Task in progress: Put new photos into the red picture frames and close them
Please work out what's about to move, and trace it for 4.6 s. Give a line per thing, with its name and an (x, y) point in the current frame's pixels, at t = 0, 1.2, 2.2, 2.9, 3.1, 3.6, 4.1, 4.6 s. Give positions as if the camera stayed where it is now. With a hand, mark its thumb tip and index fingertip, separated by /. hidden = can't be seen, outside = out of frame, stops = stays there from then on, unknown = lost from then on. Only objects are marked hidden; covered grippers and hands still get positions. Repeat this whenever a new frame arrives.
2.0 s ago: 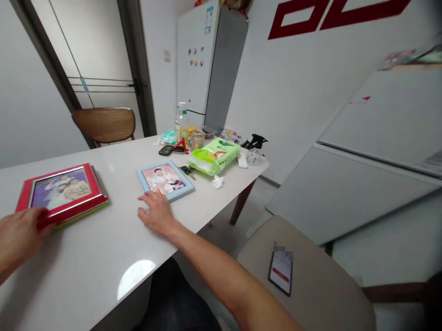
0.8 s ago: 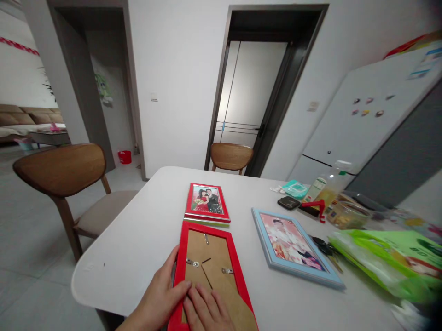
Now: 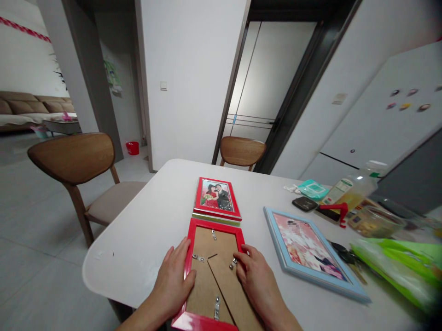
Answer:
red picture frame: (215, 278) (215, 279) (217, 282) (221, 280) (230, 283) (235, 283) (228, 276) (227, 279)
brown backing board with clips: (215, 276) (213, 279) (217, 277) (147, 259) (150, 263) (143, 259) stops
purple wedding photo with cream paper insert: hidden hidden hidden (219, 275) (229, 278) (213, 242) (184, 262) (184, 259)
left hand: (188, 270)/(191, 240) (188, 269)/(191, 241) (197, 269)/(198, 253) (137, 240)/(135, 237) (157, 252)/(153, 230) (209, 288)/(219, 250) (155, 281)/(157, 257) (175, 312)/(197, 270)
right hand: (242, 261)/(234, 256) (216, 248)/(209, 235) (227, 278)/(221, 261) (250, 269)/(248, 246) (254, 262)/(256, 241) (251, 254)/(258, 237) (252, 260)/(253, 245) (207, 257)/(210, 231)

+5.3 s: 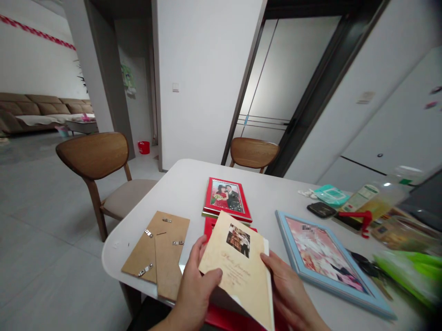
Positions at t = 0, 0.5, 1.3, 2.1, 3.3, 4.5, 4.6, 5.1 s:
red picture frame: (235, 280) (235, 280) (235, 280) (230, 271) (231, 270) (232, 263) (232, 264) (233, 268)
brown backing board with clips: (159, 250) (159, 250) (159, 250) (159, 250) (233, 267) (231, 259) (231, 260) (233, 264)
left hand: (217, 271)/(206, 238) (215, 310)/(224, 272) (217, 310)/(226, 283) (204, 312)/(212, 274) (228, 320)/(223, 278) (220, 324)/(218, 303) (218, 326)/(217, 303) (223, 324)/(216, 304)
right hand: (255, 252)/(248, 238) (254, 251)/(244, 230) (256, 251)/(249, 233) (242, 248)/(243, 235) (269, 312)/(252, 284) (239, 319)/(226, 303) (241, 312)/(229, 293) (253, 266)/(247, 261)

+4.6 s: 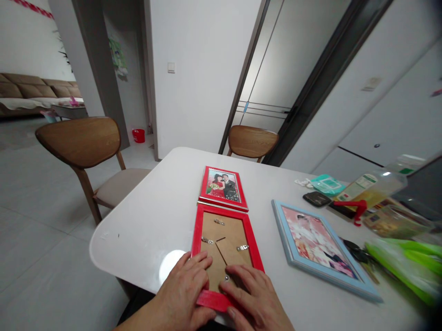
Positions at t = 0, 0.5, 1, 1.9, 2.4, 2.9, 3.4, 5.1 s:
red picture frame: (226, 256) (227, 259) (226, 257) (223, 257) (228, 260) (314, 258) (338, 243) (322, 243)
brown backing board with clips: (225, 253) (227, 257) (230, 248) (224, 255) (228, 258) (299, 252) hidden hidden
purple wedding photo with cream paper insert: hidden hidden hidden hidden hidden hidden (338, 240) (322, 241)
red picture frame: (224, 186) (224, 186) (224, 186) (224, 186) (224, 186) (224, 186) (224, 186) (217, 268)
left hand: (209, 316)/(209, 294) (214, 314)/(209, 294) (213, 316)/(207, 294) (211, 321)/(207, 294) (225, 311)/(216, 295) outside/(275, 260) (309, 252)/(303, 227) (192, 252)/(194, 224)
right hand: (233, 302)/(222, 283) (247, 256)/(241, 250) (204, 241)/(201, 242) (221, 215)/(222, 221) (245, 218)/(241, 218) (265, 263)/(248, 245) (348, 230)/(346, 228) unknown

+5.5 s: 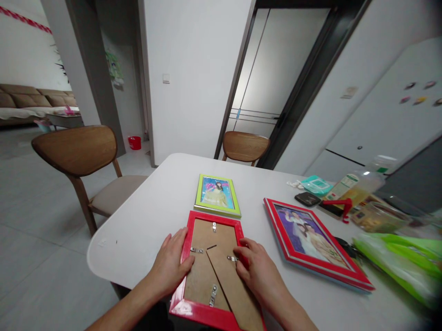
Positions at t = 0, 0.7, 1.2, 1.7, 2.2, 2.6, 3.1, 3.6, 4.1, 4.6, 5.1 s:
red picture frame: (214, 268) (215, 266) (213, 267) (213, 266) (213, 268) (213, 268) (221, 270) (222, 273) (222, 273) (222, 268) (229, 269)
brown backing board with clips: (214, 266) (215, 263) (211, 265) (211, 265) (211, 265) (213, 265) (168, 240) (198, 248) (155, 239) (151, 240) (151, 240)
red-dress couple photo with white paper insert: (219, 187) (219, 187) (219, 187) (219, 187) (219, 187) (219, 187) (219, 187) (219, 187) (219, 265) (222, 265) (222, 249)
left hand: (189, 254)/(190, 228) (189, 253)/(191, 229) (188, 255)/(190, 229) (189, 255)/(190, 229) (190, 254)/(191, 229) (196, 255)/(194, 237) (158, 227)/(160, 229) (184, 235)/(188, 232) (148, 226)/(148, 229) (203, 289)/(208, 255) (227, 292)/(236, 247)
right hand: (242, 258)/(233, 252) (197, 248)/(196, 252) (207, 233)/(204, 235) (216, 235)/(210, 226) (210, 283)/(207, 267) (224, 267)/(216, 253) (243, 250)/(245, 236) (221, 249)/(218, 234) (240, 257)/(233, 242) (250, 257)/(251, 234) (251, 245)/(256, 227)

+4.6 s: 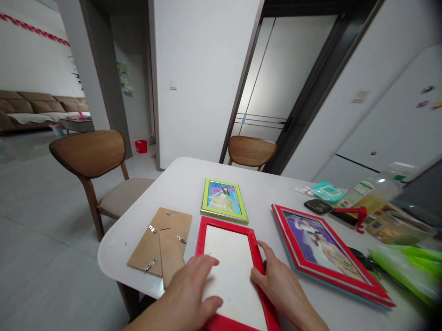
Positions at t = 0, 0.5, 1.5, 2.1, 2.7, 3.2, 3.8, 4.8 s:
red picture frame: (230, 274) (237, 276) (229, 268) (229, 268) (229, 268) (229, 263) (231, 266) (230, 260)
brown backing board with clips: (163, 243) (163, 243) (163, 243) (163, 243) (163, 243) (163, 243) (157, 242) (229, 255)
red-dress couple photo with white paper insert: (229, 271) (230, 255) (193, 252) (236, 255) (235, 264) (231, 263) (230, 264) hidden
left hand: (211, 295)/(216, 260) (236, 298)/(245, 253) (188, 296)/(201, 255) (215, 253)/(209, 235) (211, 301)/(215, 265) (210, 296)/(218, 277) (136, 285)/(148, 259) (225, 308)/(229, 277)
right hand: (258, 264)/(259, 241) (259, 252)/(264, 233) (210, 244)/(208, 229) (254, 254)/(250, 238) (249, 248)/(247, 233) (247, 253)/(249, 245) (158, 280)/(161, 252) unknown

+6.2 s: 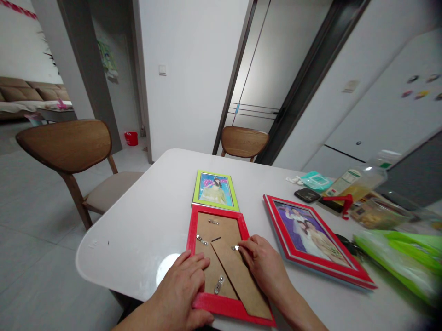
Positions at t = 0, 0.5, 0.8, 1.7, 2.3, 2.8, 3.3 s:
red picture frame: (222, 257) (222, 259) (220, 255) (219, 259) (221, 259) (219, 258) (314, 247)
left hand: (208, 326)/(205, 298) (208, 321)/(206, 297) (208, 324)/(204, 296) (207, 323)/(204, 295) (206, 322)/(204, 296) (215, 310)/(203, 292) (334, 324)/(271, 228)
right hand: (241, 245)/(236, 248) (245, 253)/(240, 255) (227, 284)/(219, 286) (199, 237)/(198, 246) (212, 215)/(215, 221) (258, 217)/(250, 216) unknown

